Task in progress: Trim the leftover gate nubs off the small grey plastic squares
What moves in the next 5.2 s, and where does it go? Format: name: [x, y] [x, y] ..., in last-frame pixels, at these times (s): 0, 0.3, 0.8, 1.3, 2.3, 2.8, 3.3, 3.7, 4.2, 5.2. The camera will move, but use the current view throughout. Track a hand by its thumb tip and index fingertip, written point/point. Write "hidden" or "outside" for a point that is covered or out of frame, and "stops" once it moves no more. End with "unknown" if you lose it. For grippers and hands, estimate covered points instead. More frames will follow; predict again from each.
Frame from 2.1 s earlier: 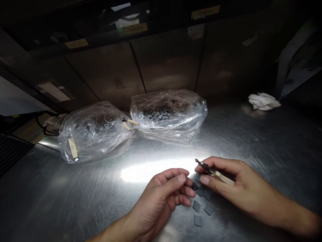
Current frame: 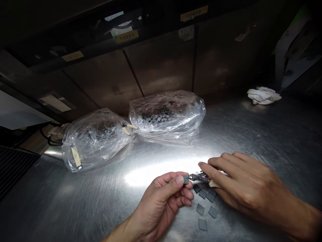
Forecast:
left hand: [186, 177]/[189, 176] [187, 177]/[189, 176] [186, 176]/[187, 173] [186, 175]/[187, 172] [187, 173]/[187, 172] [186, 174]/[184, 170] [186, 176]/[185, 172] [186, 175]/[186, 172] [187, 174]/[187, 172] [187, 175]/[188, 174]
right hand: [214, 172]/[203, 168] [215, 172]/[204, 170] [215, 170]/[203, 165] [210, 176]/[197, 169] [212, 176]/[203, 173] [209, 178]/[198, 173] [211, 178]/[200, 176] [211, 179]/[200, 174] [211, 174]/[199, 169] [212, 175]/[201, 172]

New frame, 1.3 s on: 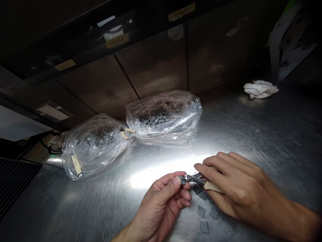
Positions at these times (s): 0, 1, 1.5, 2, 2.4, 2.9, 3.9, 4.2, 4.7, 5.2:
cream-handled metal nippers: [200, 181] [202, 178] [200, 183] [201, 183] [202, 180] [201, 179] [202, 180] [205, 170] [204, 177] [202, 179]
left hand: [183, 178]/[184, 175] [184, 176]/[184, 174] [183, 177]/[182, 173] [183, 179]/[183, 174] [183, 178]/[183, 174] [184, 177]/[185, 175] [185, 178]/[186, 176] [189, 183]/[187, 176] [190, 185]/[187, 177] [188, 183]/[188, 179]
right hand: [208, 177]/[195, 171] [210, 177]/[201, 174] [208, 179]/[196, 175] [209, 179]/[198, 177] [210, 180]/[199, 175] [209, 176]/[197, 170] [210, 176]/[199, 173] [215, 169]/[205, 166] [211, 175]/[201, 172] [209, 176]/[200, 170]

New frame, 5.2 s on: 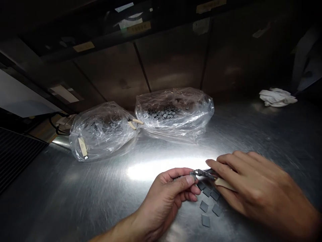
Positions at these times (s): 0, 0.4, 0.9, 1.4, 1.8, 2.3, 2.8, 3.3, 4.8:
cream-handled metal nippers: [210, 175] [209, 177] [209, 177] [210, 178] [210, 178] [212, 175] [210, 178] [211, 178] [218, 161]
left hand: [196, 177]/[196, 173] [197, 178]/[197, 173] [197, 178]/[196, 173] [198, 179]/[197, 174] [198, 180]/[196, 175] [197, 178]/[196, 176] [199, 178]/[198, 174] [199, 178]/[198, 172] [191, 171]/[189, 180]
right hand: [219, 173]/[209, 166] [216, 175]/[207, 167] [219, 175]/[209, 170] [221, 175]/[210, 171] [219, 177]/[209, 174] [219, 174]/[208, 167] [220, 175]/[208, 169] [222, 175]/[210, 172] [221, 164]/[216, 156]

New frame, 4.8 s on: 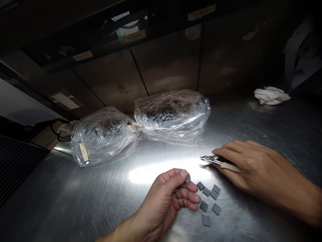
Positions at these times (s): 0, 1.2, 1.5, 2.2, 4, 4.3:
cream-handled metal nippers: [216, 161] [214, 160] [215, 156] [227, 154] [231, 190] [208, 175]
small grey plastic square: [187, 179] [159, 157] hidden hidden hidden hidden
small grey plastic square: [200, 186] [200, 186] [200, 186] [200, 186] [186, 176] [183, 174]
left hand: [189, 171]/[188, 180] [166, 146]/[169, 146] [168, 83]/[166, 85] [238, 151]/[217, 165] [190, 174]/[192, 171] [185, 173]/[189, 170]
right hand: [219, 164]/[214, 156] [218, 163]/[211, 156] [221, 158]/[217, 156] [234, 153]/[224, 150] [236, 179]/[218, 173] [215, 171]/[202, 164]

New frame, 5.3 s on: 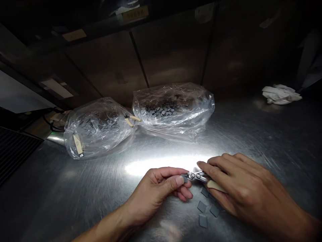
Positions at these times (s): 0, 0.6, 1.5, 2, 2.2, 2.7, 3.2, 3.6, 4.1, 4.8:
cream-handled metal nippers: [203, 177] [203, 178] [204, 178] [203, 179] [204, 180] [205, 175] [202, 178] [203, 176] [215, 185] [219, 193]
small grey plastic square: [184, 178] [184, 178] [184, 179] [184, 179] [185, 179] [178, 172] [178, 172] [175, 169] [176, 170] [174, 167]
left hand: [187, 178]/[190, 174] [187, 178]/[190, 176] [186, 177]/[191, 176] [187, 179]/[191, 176] [187, 180]/[191, 178] [180, 169]/[181, 169] [179, 170]/[180, 171] [176, 167]/[176, 168] [176, 166]/[176, 169] [173, 163]/[178, 170]
right hand: [210, 176]/[200, 168] [212, 176]/[201, 170] [212, 178]/[202, 171] [212, 179]/[202, 174] [213, 179]/[204, 176] [213, 175]/[202, 169] [210, 176]/[199, 168] [211, 175]/[200, 166] [220, 183]/[213, 177] [222, 194]/[212, 185]

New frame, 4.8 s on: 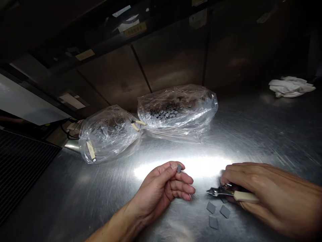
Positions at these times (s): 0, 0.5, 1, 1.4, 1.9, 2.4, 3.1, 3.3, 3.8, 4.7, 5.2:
cream-handled metal nippers: [227, 193] [227, 173] [220, 185] [217, 178] [215, 175] [214, 176] [207, 179] [207, 179] [208, 180] [207, 180] [209, 178]
small grey plastic square: [179, 168] [187, 180] [189, 186] [191, 192] [185, 191] [179, 189] [180, 191] stops
small grey plastic square: hidden [209, 182] [201, 191] [191, 182] [188, 181] stops
left hand: [178, 164]/[183, 171] [189, 175]/[195, 173] [199, 184]/[200, 190] [192, 180]/[195, 178] [187, 180]/[188, 179] [188, 175]/[193, 176] [188, 173]/[195, 175] [187, 171]/[196, 178] [191, 173]/[197, 179] [191, 175]/[194, 185] [188, 174]/[193, 180]
right hand: [231, 194]/[220, 185] [209, 180]/[211, 187] [201, 187]/[204, 198] [222, 177]/[207, 175] [225, 177]/[207, 172] [223, 176]/[208, 172] [219, 176]/[206, 169] [219, 175]/[205, 168] [218, 176]/[207, 168] [218, 178]/[207, 170] [220, 176]/[209, 170]

